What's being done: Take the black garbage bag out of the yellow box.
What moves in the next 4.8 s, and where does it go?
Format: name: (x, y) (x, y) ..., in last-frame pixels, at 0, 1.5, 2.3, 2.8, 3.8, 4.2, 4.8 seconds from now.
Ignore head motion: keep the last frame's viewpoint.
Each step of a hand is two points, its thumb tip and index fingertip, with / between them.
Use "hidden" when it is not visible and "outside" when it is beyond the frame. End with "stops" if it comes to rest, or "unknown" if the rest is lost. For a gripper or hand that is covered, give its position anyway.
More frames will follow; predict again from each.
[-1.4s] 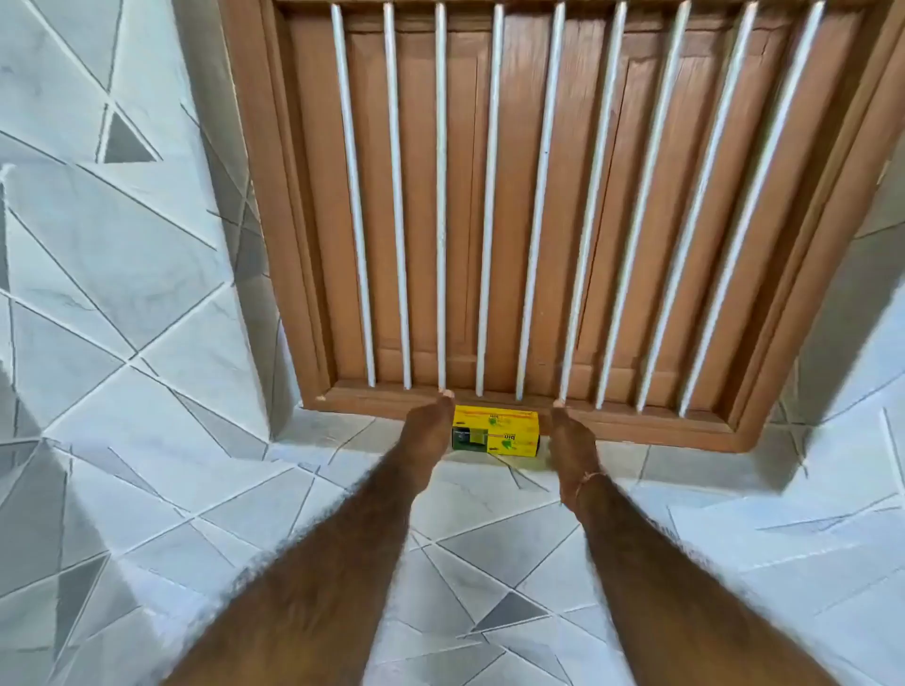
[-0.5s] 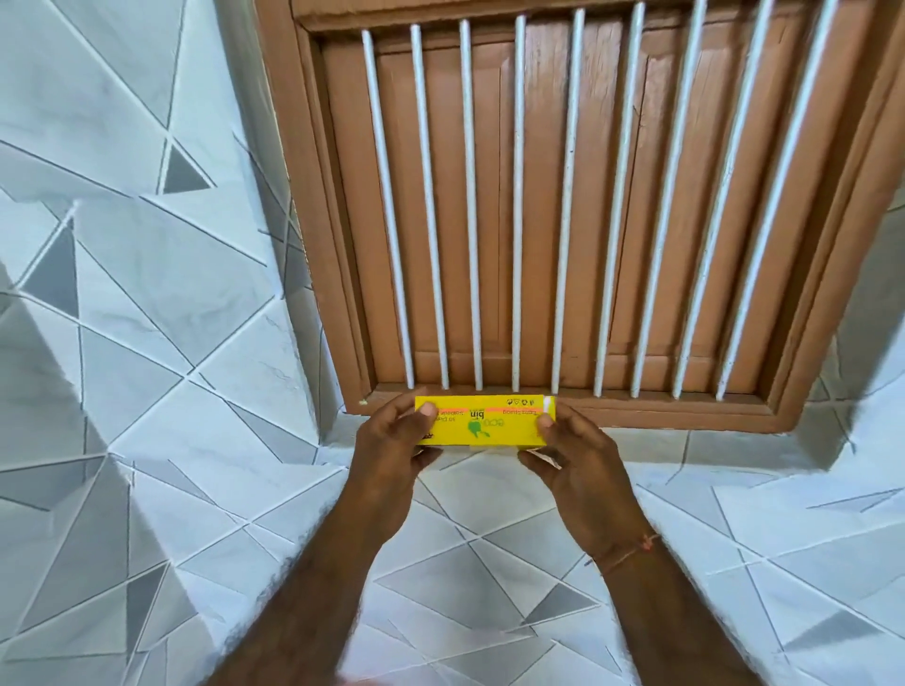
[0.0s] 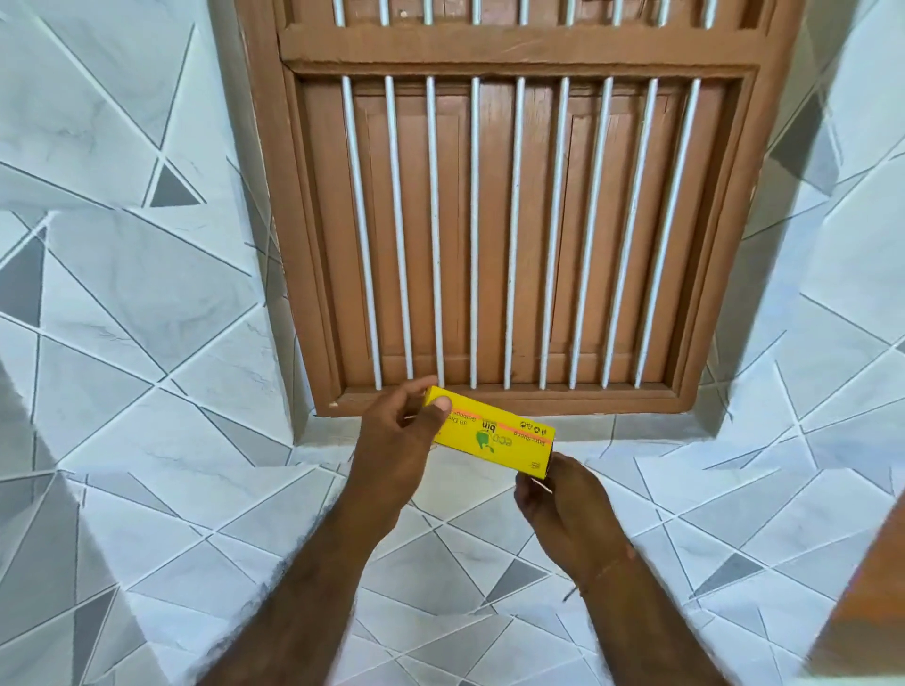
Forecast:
yellow garbage bag box: (489, 433) (456, 382) stops
roll of black garbage bags: hidden (510, 401) (504, 389) (517, 406) (547, 393) (556, 396) (534, 394)
single black garbage bag: hidden hidden hidden (479, 362) (490, 423) (471, 401) (486, 442)
left hand: (445, 395)/(441, 376) (483, 388)/(487, 397) (492, 390)/(492, 379) (455, 350)/(462, 355) (500, 374)/(498, 390) (445, 360)/(440, 376) (502, 385)/(507, 375)
right hand: (535, 460)/(530, 458) (532, 393)/(528, 392) (497, 393)/(486, 390) (519, 375)/(509, 374) (521, 373)/(509, 373) (533, 385)/(525, 382) (504, 379)/(498, 370)

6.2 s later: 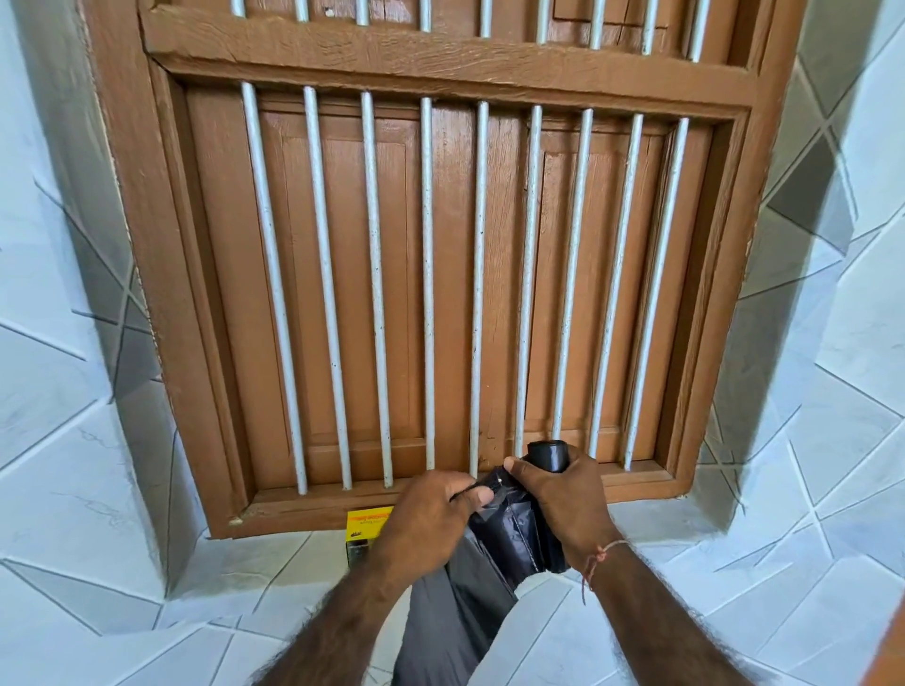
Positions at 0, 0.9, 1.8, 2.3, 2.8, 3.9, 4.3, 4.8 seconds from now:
yellow garbage bag box: (371, 530) (371, 530) (447, 518) (458, 515) (455, 496) (457, 490) (462, 488) (474, 485)
roll of black garbage bags: (552, 495) (532, 512) (511, 471) (501, 479) (467, 492) hidden hidden hidden
single black garbage bag: (464, 594) (406, 629) (427, 621) (445, 610) (445, 604) (427, 611) (428, 614) (432, 603)
left hand: (491, 488)/(471, 521) (436, 540)/(456, 511) (480, 544)/(454, 461) (501, 536)/(472, 454) (495, 527)/(458, 438) (493, 519)/(460, 437) (492, 511)/(466, 428) (478, 515)/(447, 445)
right hand: (502, 462)/(520, 466) (529, 496)/(518, 475) (496, 461)/(523, 436) (470, 493)/(488, 455) (477, 486)/(495, 462) (468, 484)/(474, 472) (465, 482)/(473, 480) (519, 464)/(516, 466)

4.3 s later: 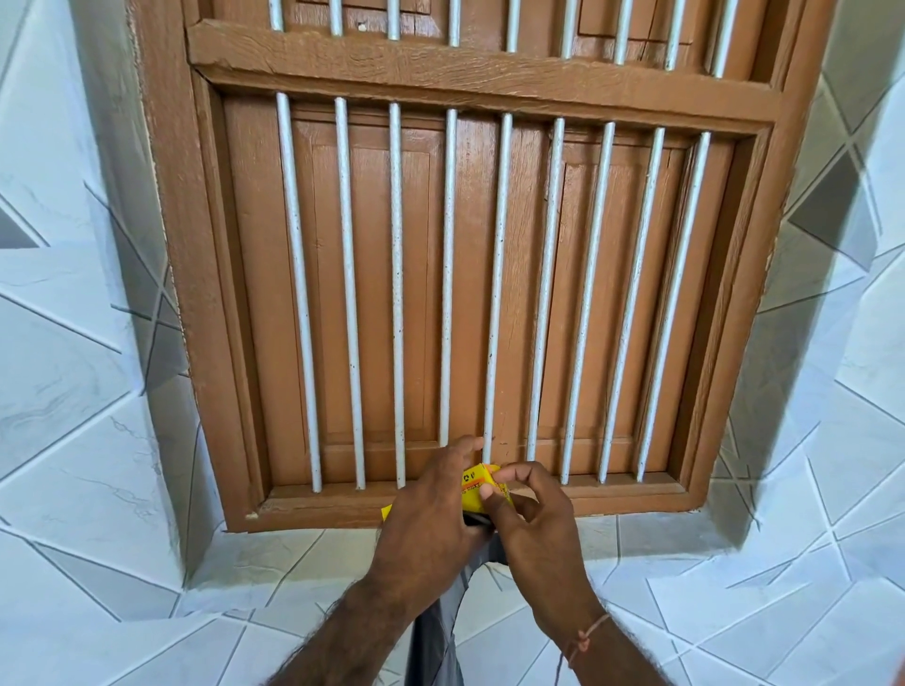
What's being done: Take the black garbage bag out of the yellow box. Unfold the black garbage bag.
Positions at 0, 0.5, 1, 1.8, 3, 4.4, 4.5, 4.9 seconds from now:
yellow garbage bag box: (477, 491) (487, 489) (493, 514) (459, 526) (472, 550) stops
single black garbage bag: (441, 612) (444, 603) (446, 635) (404, 630) outside hidden hidden hidden
left hand: (506, 515)/(482, 432) (491, 518)/(462, 447) (463, 544)/(458, 507) (400, 508)/(411, 522) outside unknown
right hand: (480, 484)/(488, 482) (533, 470)/(530, 471) (548, 494)/(532, 502) (454, 525)/(477, 517) outside unknown

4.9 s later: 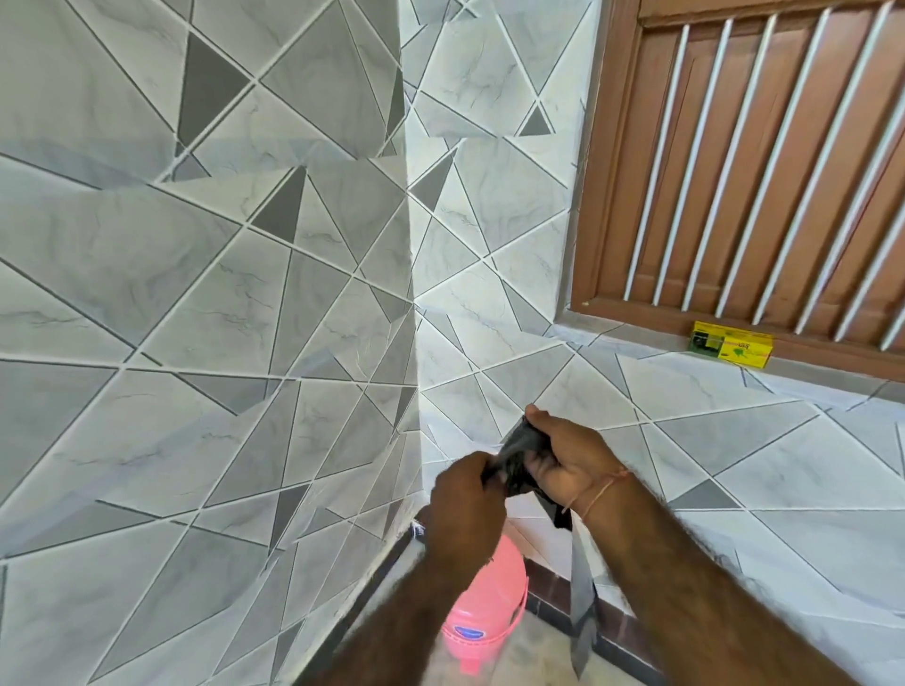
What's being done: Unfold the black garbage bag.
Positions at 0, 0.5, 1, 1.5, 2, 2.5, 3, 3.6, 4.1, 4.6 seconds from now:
single black garbage bag: (537, 481) (487, 510) (492, 487) (478, 526) (461, 525) (465, 508) (488, 500) (496, 512) (498, 507) (496, 466)
left hand: (497, 470)/(500, 481) (485, 441)/(498, 450) (438, 437)/(440, 437) (433, 455)/(456, 443) (404, 475)/(402, 461) (412, 467)/(422, 459) (430, 465)/(419, 485) (398, 493)/(407, 477) (363, 488)/(372, 475) (399, 466)/(397, 436)
right hand: (526, 406)/(529, 415) (496, 458)/(497, 453) (545, 452)/(537, 454) (476, 458)/(480, 418) (502, 431)/(494, 443) (533, 486)/(524, 478) (554, 462)/(561, 446) (574, 464)/(593, 467) (631, 490)/(617, 466) (633, 473)/(631, 449)

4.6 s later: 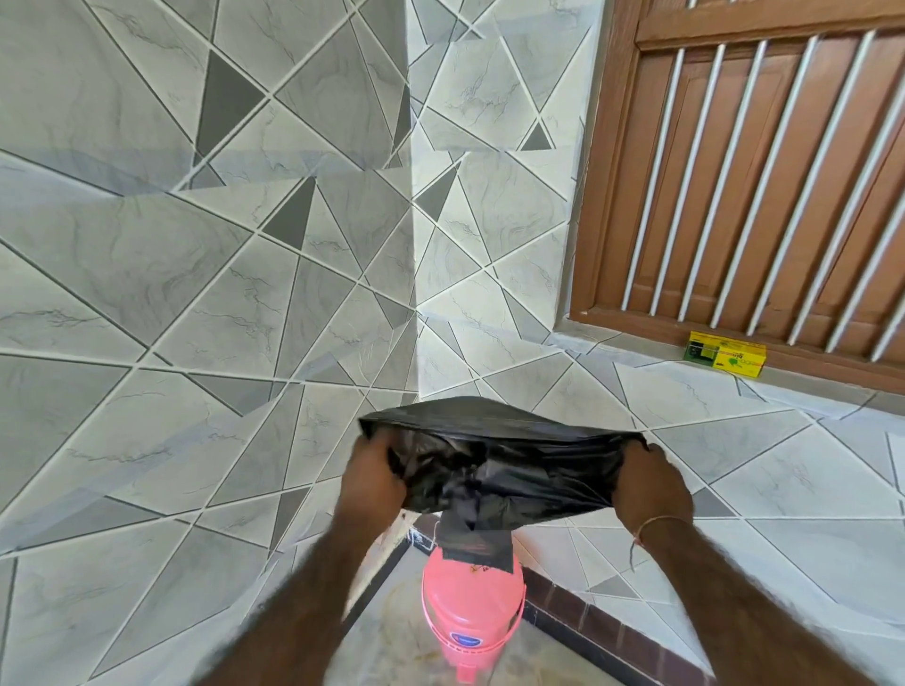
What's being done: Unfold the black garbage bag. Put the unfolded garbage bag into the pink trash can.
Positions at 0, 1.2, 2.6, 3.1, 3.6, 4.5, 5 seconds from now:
single black garbage bag: (495, 467) (497, 543) hidden (462, 515) (433, 488) (412, 519) (441, 518)
left hand: (401, 466)/(400, 437) (372, 536)/(377, 509) unknown
right hand: (627, 475)/(626, 452) (620, 532)/(610, 525) unknown

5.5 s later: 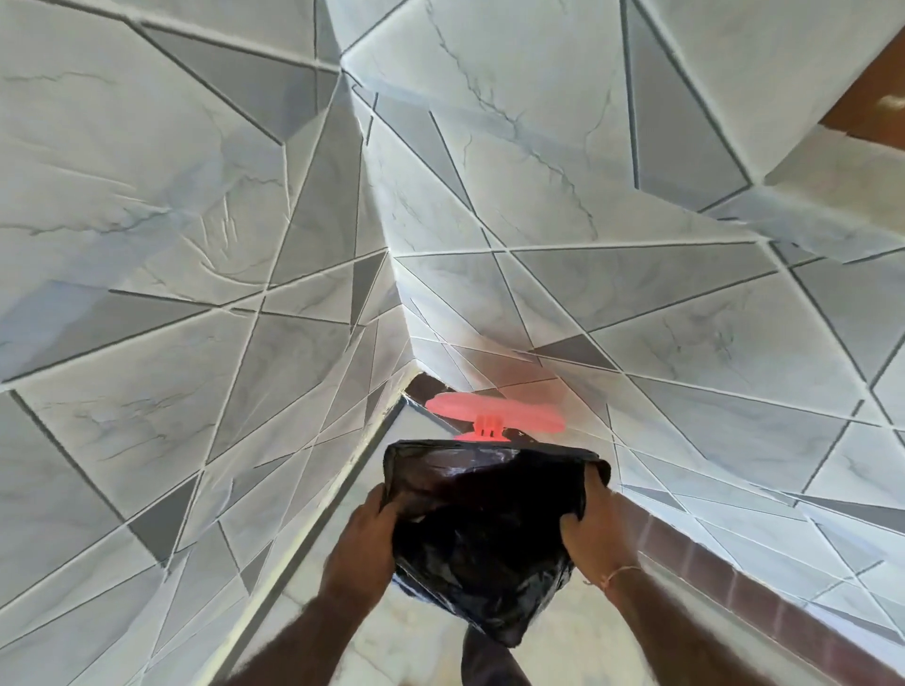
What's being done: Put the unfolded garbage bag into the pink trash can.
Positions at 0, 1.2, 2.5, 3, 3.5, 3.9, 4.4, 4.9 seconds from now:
single black garbage bag: (486, 530) (478, 482) (476, 508) (477, 501) (478, 484) stops
pink pedal trash can: (492, 427) (492, 427) (492, 427) (492, 427) (481, 456) (481, 461) stops
left hand: (392, 530)/(415, 489) (434, 482)/(431, 452) (407, 503)/(409, 472) (407, 490)/(418, 468) (438, 433)/(430, 446) (425, 462)/(431, 455) (425, 475)/(434, 459) (416, 479)/(427, 458)
right hand: (572, 521)/(582, 464) (520, 497)/(524, 458) (535, 521)/(546, 487) (538, 507)/(540, 471) (535, 450)/(536, 438) (546, 490)/(539, 472) (545, 474)/(542, 485) (562, 493)/(554, 484)

